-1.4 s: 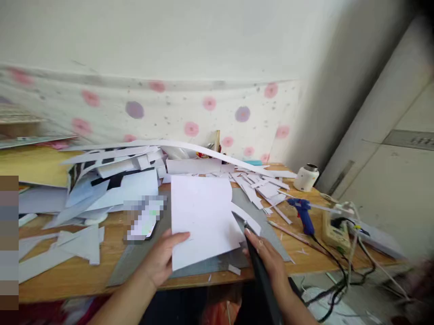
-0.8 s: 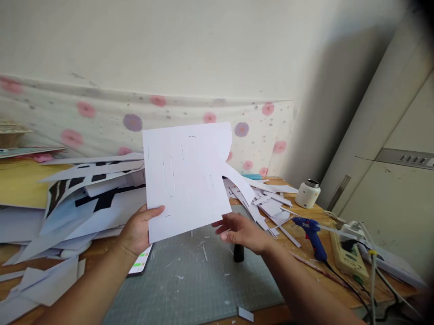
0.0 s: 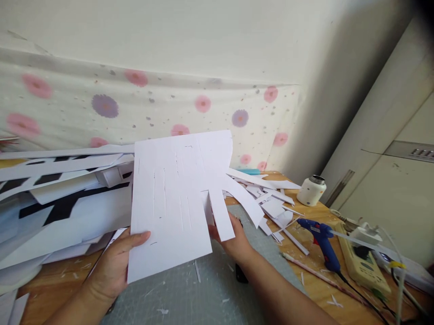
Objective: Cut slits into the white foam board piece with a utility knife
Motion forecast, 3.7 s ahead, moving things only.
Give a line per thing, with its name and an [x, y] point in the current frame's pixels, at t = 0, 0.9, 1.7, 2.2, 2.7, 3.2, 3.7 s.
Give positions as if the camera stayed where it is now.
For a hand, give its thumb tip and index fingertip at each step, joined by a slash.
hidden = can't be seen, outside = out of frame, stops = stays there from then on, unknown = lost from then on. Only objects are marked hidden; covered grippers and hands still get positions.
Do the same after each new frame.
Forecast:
white foam board piece: [180, 200] [198, 219] [201, 221] [203, 222] [165, 185] [168, 195] [170, 196]
black utility knife: [241, 273] [241, 273] [241, 273] [241, 273] [241, 273] [245, 253] [194, 208]
left hand: [156, 236]/[157, 218] [166, 249]/[169, 230] [167, 248]/[170, 229] [164, 256]/[171, 234] [135, 233]/[138, 218] [139, 226]/[148, 215] [138, 226]/[147, 219]

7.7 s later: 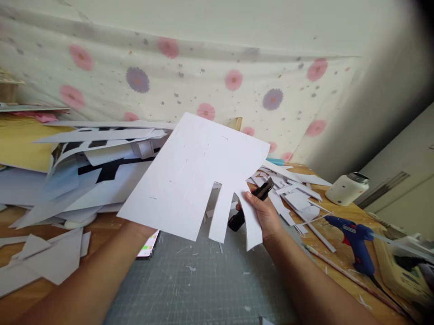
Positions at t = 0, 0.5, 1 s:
white foam board piece: [197, 176] [208, 183] [210, 181]
black utility knife: [252, 204] [265, 199] [238, 201]
right hand: [244, 193]/[244, 192] [263, 188]/[257, 186] [236, 211]/[234, 204]

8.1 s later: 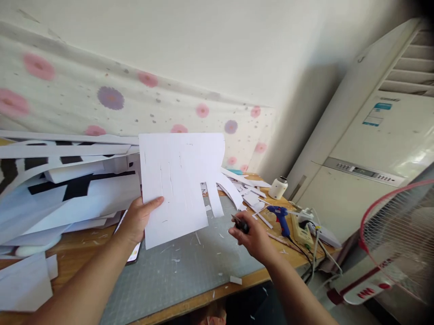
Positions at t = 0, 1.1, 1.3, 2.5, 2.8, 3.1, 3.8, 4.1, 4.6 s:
white foam board piece: [180, 185] [195, 184] [194, 181] [191, 176] [192, 176] [192, 178] [195, 176] stops
black utility knife: [241, 225] [261, 237] [261, 228] [232, 230] [235, 229] [234, 228] [229, 234] [229, 231] [228, 244]
left hand: [167, 198]/[166, 194] [181, 209]/[177, 207] [179, 207]/[176, 206] stops
right hand: [228, 227]/[232, 226] [279, 243]/[250, 222] [279, 233]/[251, 216] [224, 227]/[221, 213] [227, 227]/[225, 213] [226, 225]/[224, 212] [223, 232]/[218, 221] [223, 229]/[219, 218] [222, 242]/[217, 232]

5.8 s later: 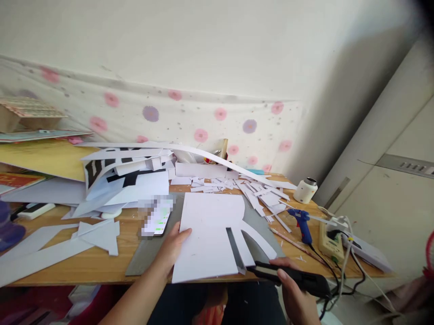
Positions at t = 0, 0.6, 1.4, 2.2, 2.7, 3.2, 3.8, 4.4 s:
white foam board piece: [210, 233] [211, 231] [209, 220] stops
black utility knife: [288, 277] [307, 263] [284, 250] [253, 227] [248, 228] [246, 228] [248, 227] [253, 227]
left hand: [195, 229]/[191, 222] [196, 232]/[189, 214] [213, 262]/[216, 252] [214, 262]/[220, 249] [213, 264]/[220, 249] [214, 271]/[220, 249] [208, 276]/[219, 249] [209, 277]/[219, 250]
right hand: [281, 269]/[272, 267] [313, 259]/[296, 242] [268, 239]/[271, 231] [237, 224]/[238, 229] [233, 225]/[236, 234] [229, 228]/[233, 234] [231, 226]/[237, 234] [236, 226]/[243, 233]

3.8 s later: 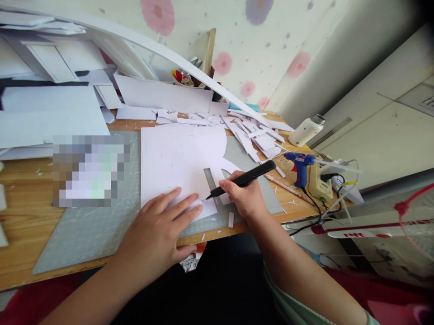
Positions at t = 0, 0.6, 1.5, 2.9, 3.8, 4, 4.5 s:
black utility knife: [243, 181] [250, 179] [252, 178] [233, 179] [231, 180] [228, 185] [228, 195]
left hand: [187, 237]/[202, 208] [188, 237]/[201, 208] [189, 238]/[200, 209] [194, 226]/[200, 212] stops
right hand: [218, 181]/[226, 189] [226, 179]/[235, 187] [231, 178]/[238, 184] [210, 172]/[214, 168] [209, 174]/[212, 172] [207, 178]/[211, 176] [208, 187]/[209, 184]

